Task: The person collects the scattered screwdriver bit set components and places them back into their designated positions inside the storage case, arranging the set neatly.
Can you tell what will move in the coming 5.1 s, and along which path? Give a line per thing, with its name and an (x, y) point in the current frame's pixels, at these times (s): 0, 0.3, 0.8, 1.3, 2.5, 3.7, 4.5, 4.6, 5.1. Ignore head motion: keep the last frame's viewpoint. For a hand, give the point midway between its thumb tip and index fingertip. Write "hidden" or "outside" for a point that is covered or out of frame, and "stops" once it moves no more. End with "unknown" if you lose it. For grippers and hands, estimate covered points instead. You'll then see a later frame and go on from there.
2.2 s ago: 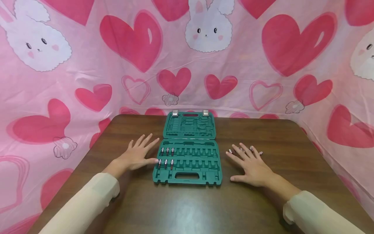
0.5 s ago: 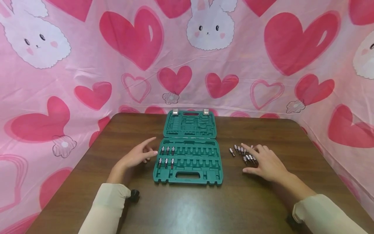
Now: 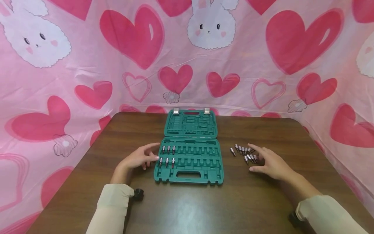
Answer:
silver socket bit with black tip: (256, 159) (256, 159) (256, 159) (256, 159) (256, 159) (260, 156) (243, 147) (240, 146) (228, 146)
right hand: (250, 159) (252, 161) (254, 163) (255, 162) (257, 162) (261, 158) (243, 148) (240, 148) (228, 147)

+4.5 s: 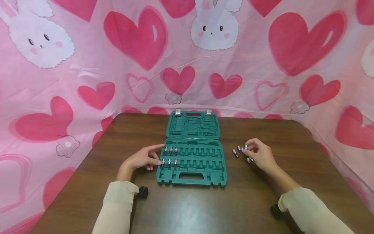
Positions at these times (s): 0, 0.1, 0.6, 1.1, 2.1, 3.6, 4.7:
silver socket bit with black tip: (246, 148) (242, 148) (231, 148) (223, 149) (205, 147) (183, 147) (181, 150)
right hand: (246, 150) (243, 150) (231, 148) (223, 150) (204, 149) (181, 147) (179, 149)

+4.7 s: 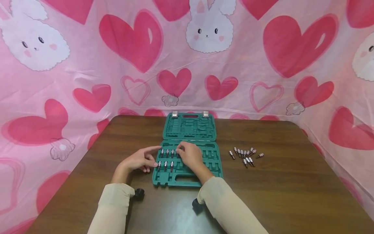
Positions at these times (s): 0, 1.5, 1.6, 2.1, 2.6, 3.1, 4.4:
right hand: (175, 151) (176, 150) (176, 150) (176, 154) (180, 156) (193, 160) (226, 163)

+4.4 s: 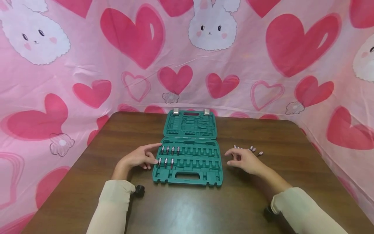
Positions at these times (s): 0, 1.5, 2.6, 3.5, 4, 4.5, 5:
silver socket bit with black tip: (251, 160) (251, 160) (253, 158) (254, 158) (246, 156) (239, 154) (229, 154)
right hand: (227, 161) (252, 162) (255, 162) (256, 161) (247, 158) (240, 157) (229, 156)

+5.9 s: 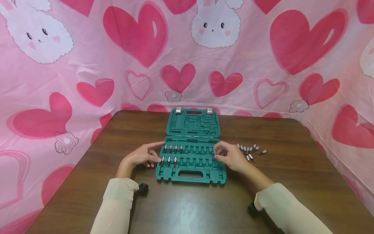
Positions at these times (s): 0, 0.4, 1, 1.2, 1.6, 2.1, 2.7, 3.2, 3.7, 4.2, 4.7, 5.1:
silver socket bit with black tip: (215, 153) (209, 154) (204, 153) (200, 153) (196, 154) (188, 156) (185, 157) (182, 160) stops
right hand: (214, 155) (209, 156) (203, 155) (200, 155) (194, 156) (187, 158) (183, 160) (180, 161) (180, 158) (182, 159) stops

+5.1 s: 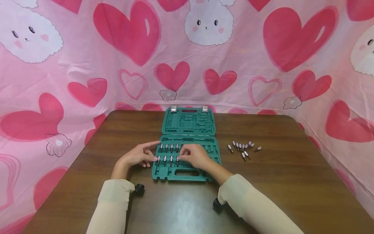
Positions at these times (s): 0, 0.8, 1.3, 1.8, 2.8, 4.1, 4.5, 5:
right hand: (179, 159) (186, 158) (200, 155) (210, 152) (235, 151) (246, 156) stops

